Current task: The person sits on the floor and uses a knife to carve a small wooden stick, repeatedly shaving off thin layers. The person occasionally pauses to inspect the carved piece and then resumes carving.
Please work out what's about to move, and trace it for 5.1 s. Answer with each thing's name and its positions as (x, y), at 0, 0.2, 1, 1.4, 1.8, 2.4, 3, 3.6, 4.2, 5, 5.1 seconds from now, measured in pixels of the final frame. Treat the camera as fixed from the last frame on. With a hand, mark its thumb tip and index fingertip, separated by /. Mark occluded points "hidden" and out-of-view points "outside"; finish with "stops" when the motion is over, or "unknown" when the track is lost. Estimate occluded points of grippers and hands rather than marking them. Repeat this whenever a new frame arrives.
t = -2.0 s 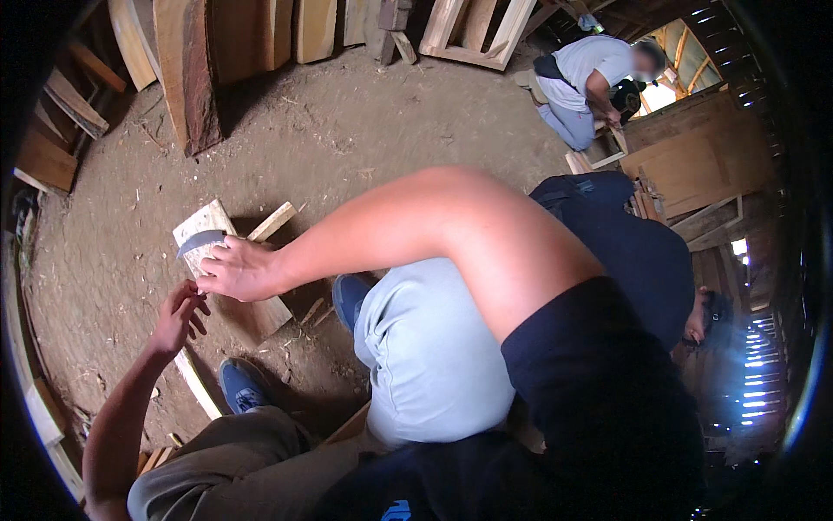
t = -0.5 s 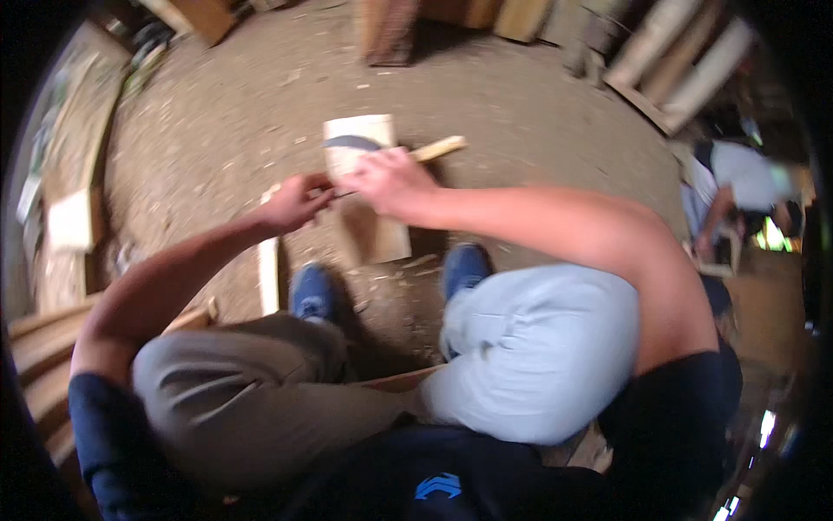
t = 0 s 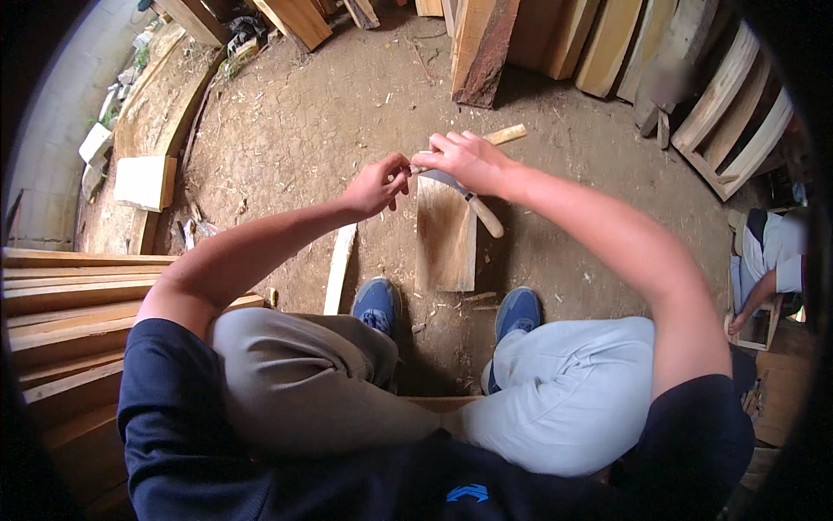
small carved wooden stick: (484, 142) (488, 150) (459, 178) (444, 191) (435, 149) (385, 143) (386, 143) (382, 147) (379, 138) (409, 181) (404, 214)
left hand: (408, 171)/(410, 172) (409, 164)/(408, 167) (423, 137)/(430, 147) (454, 179)/(451, 161) (418, 175)/(422, 170) (374, 163)/(369, 156) (373, 168)/(372, 154) (381, 170)/(370, 155) (375, 163)/(370, 144) (409, 198)/(415, 179) (402, 233)/(414, 214)
right hand: (441, 165)/(423, 160) (444, 165)/(424, 154) (435, 154)/(439, 126) (438, 147)/(458, 139) (449, 138)/(456, 148) (454, 169)/(463, 180) (464, 177)/(469, 170) (466, 181)/(470, 174) (462, 180)/(465, 172) (579, 171)/(568, 156) (591, 242)/(569, 215)

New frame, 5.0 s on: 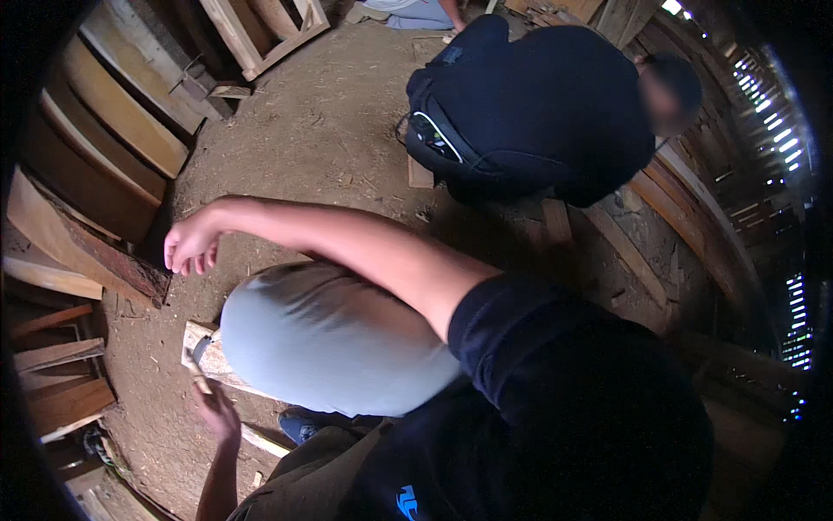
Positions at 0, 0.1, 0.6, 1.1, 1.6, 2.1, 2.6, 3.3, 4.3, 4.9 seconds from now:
small carved wooden stick: (202, 383) (228, 391) (262, 397) (299, 401) (303, 406) (313, 403) (321, 412) (307, 417) (319, 403) (294, 423)
left hand: (213, 386)/(202, 376) (242, 397)/(231, 382) (295, 411)/(291, 402) (296, 423)/(290, 410) (299, 426)/(294, 411) (306, 422)/(304, 408) (319, 429)/(315, 413) (315, 441)/(307, 418) (314, 426)/(310, 410) (304, 439)/(296, 431)
right hand: (178, 272)/(175, 270) (207, 293)/(197, 300) (298, 258)/(276, 256) (343, 223)/(337, 209) (481, 113)/(494, 94) (132, 364)/(117, 352) (190, 372)/(187, 376) (190, 374)/(187, 383) (193, 340)/(183, 351) (293, 240)/(294, 243)

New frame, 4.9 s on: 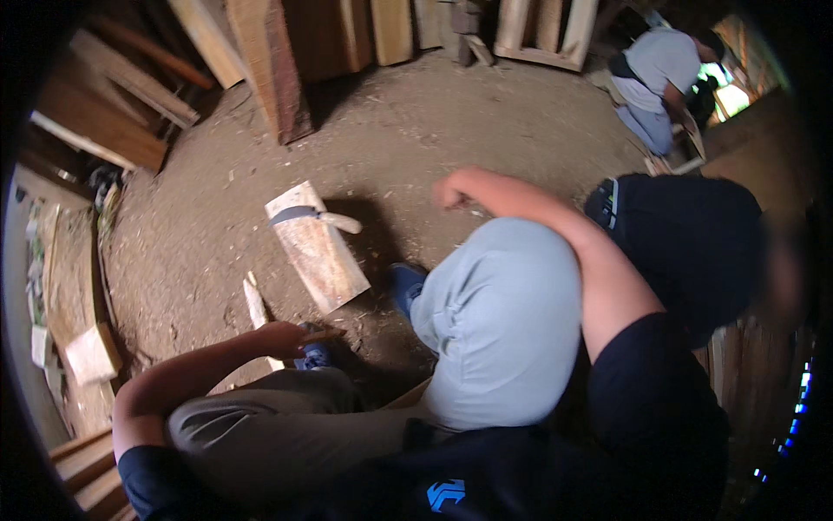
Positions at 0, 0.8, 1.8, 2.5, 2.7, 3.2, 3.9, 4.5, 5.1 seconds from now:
small carved wooden stick: (312, 337) hidden (302, 333) (286, 348) (284, 340) (284, 335) (281, 334) (282, 334) (288, 327)
left hand: (309, 357)/(305, 344) (277, 352)/(281, 340) (292, 358)/(284, 347) (273, 367)/(273, 360) (273, 364)/(267, 355) (277, 364)/(267, 353) (272, 360)/(266, 351) (269, 359)/(266, 352) (277, 346)/(272, 344)
right hand: (455, 205)/(451, 207) (365, 176)/(360, 170) (398, 176)/(389, 176) (484, 118)/(480, 104) (488, 111)/(488, 99) (494, 117)/(494, 101) (494, 115)/(499, 98) (495, 116)/(498, 101) (520, 154)/(524, 152)

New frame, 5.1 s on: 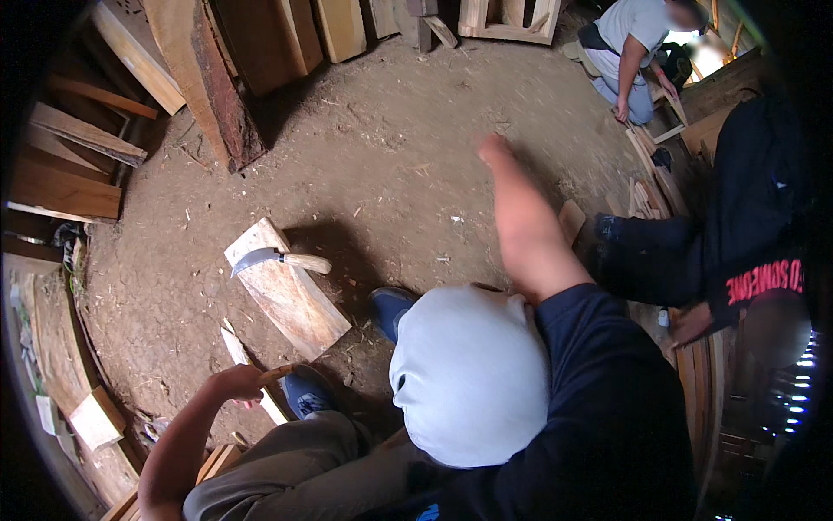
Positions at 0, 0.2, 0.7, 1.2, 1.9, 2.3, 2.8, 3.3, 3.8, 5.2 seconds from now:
small carved wooden stick: (269, 375) (262, 380) (255, 383) (261, 376) (259, 379) (256, 363) (257, 359) (252, 350) (222, 339) (232, 428)
curved knife with wooden handle: (281, 257) (281, 257) (281, 257) (281, 257) (281, 257) (281, 257) (281, 257) (281, 257) (286, 256) (213, 314)
small wooden block stool: (288, 289) (288, 289) (288, 289) (288, 289) (288, 289) (288, 289) (288, 289) (288, 289) (288, 289) (230, 351)
long pale pointed wood strip: (245, 363) (245, 363) (245, 363) (245, 363) (245, 363) (245, 363) (245, 363) (245, 363) (245, 363) (243, 421)
left hand: (263, 398)/(258, 395) (259, 403)/(252, 399) (257, 408)/(247, 402) (258, 402)/(250, 398) (258, 401)/(251, 398) (254, 387)/(250, 384) (252, 386)/(248, 384) (247, 373)/(245, 372) (244, 350)/(235, 355) (249, 429)/(245, 436)
right hand: (486, 146)/(490, 142) (495, 160)/(502, 158) (513, 165)/(521, 163) (482, 99)/(484, 94) (406, 49)/(413, 30) (191, 176)/(191, 175) (262, 369)/(261, 367) (264, 350)/(255, 354) (293, 257)/(301, 259) (228, 338)/(231, 318)

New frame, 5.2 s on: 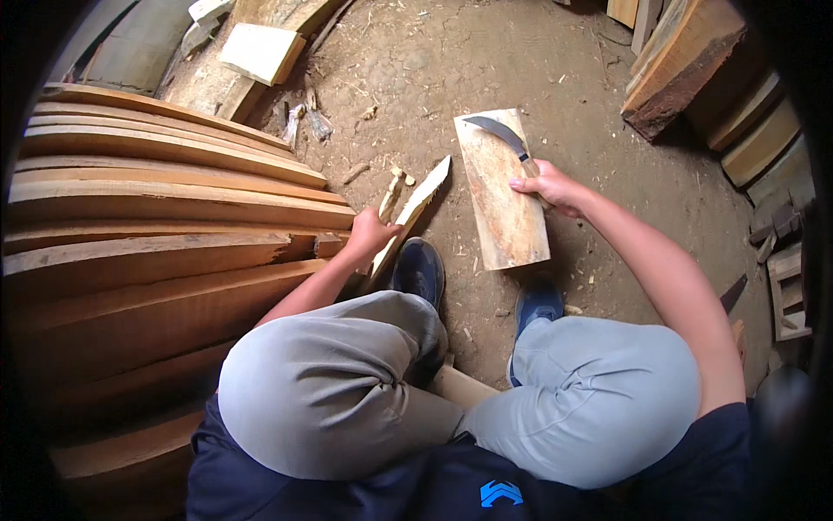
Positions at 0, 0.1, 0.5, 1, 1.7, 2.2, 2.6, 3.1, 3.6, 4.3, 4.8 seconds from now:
small carved wooden stick: (387, 208) (390, 210) (400, 214) (390, 200) (389, 242) (412, 148) (406, 66) (406, 113) (384, 79) (421, 130) (416, 155)
curved knife with wooden handle: (523, 156) (516, 164) (520, 173) (520, 182) (509, 178) (519, 152) (533, 140) (561, 126) (513, 169) (583, 104) (587, 109)
small wooden block stool: (502, 190) (494, 197) (492, 201) (494, 205) (484, 197) (495, 175) (508, 170) (492, 172) stops
long pale pointed wood strip: (405, 219) (407, 219) (412, 219) (403, 216) (382, 243) (384, 250) stops
left hand: (399, 228)/(383, 225) (402, 229)/(386, 222) (404, 229)/(397, 221) (410, 225)/(393, 221) (392, 260)/(383, 253) (427, 166)/(412, 172) (414, 79)/(398, 89) (433, 123)/(425, 135) (397, 67)/(396, 80) (435, 123)/(430, 137) (441, 152)/(432, 162)
right hand: (510, 182)/(516, 173) (502, 190)/(507, 182) (507, 196)/(512, 189) (504, 204)/(510, 197) (490, 195)/(500, 190) (493, 166)/(495, 169) (521, 146)/(526, 154) (567, 133)/(563, 147) (530, 175)/(529, 161) (585, 122)/(588, 110) (592, 125)/(594, 117)

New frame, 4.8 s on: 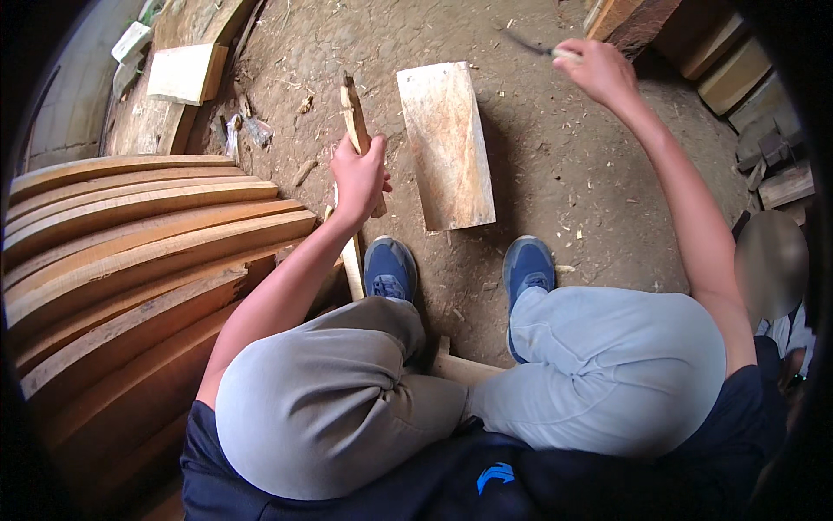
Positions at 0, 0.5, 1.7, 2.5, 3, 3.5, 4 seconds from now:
small carved wooden stick: (361, 143) (392, 153) (360, 176) (359, 177) (359, 175) (364, 177) (363, 183)
curved knife with wooden handle: (548, 52) (507, 70) (440, 120) (450, 119) (472, 110) (487, 105) (494, 104)
small wooden block stool: (446, 147) (448, 147) (418, 174) (424, 174) (422, 172) (422, 174) (415, 172)
left hand: (387, 134)/(380, 147) (429, 162)/(409, 156) (396, 191)/(381, 187) (389, 190)/(375, 187) (386, 191)/(375, 185) (382, 194)/(369, 185) (393, 195)/(385, 191)
right hand: (556, 69)/(557, 60) (511, 87)/(519, 86) (434, 172)/(450, 145) (441, 170)/(458, 154) (466, 143)/(482, 142) (481, 137)/(489, 128) (485, 123)/(496, 133)

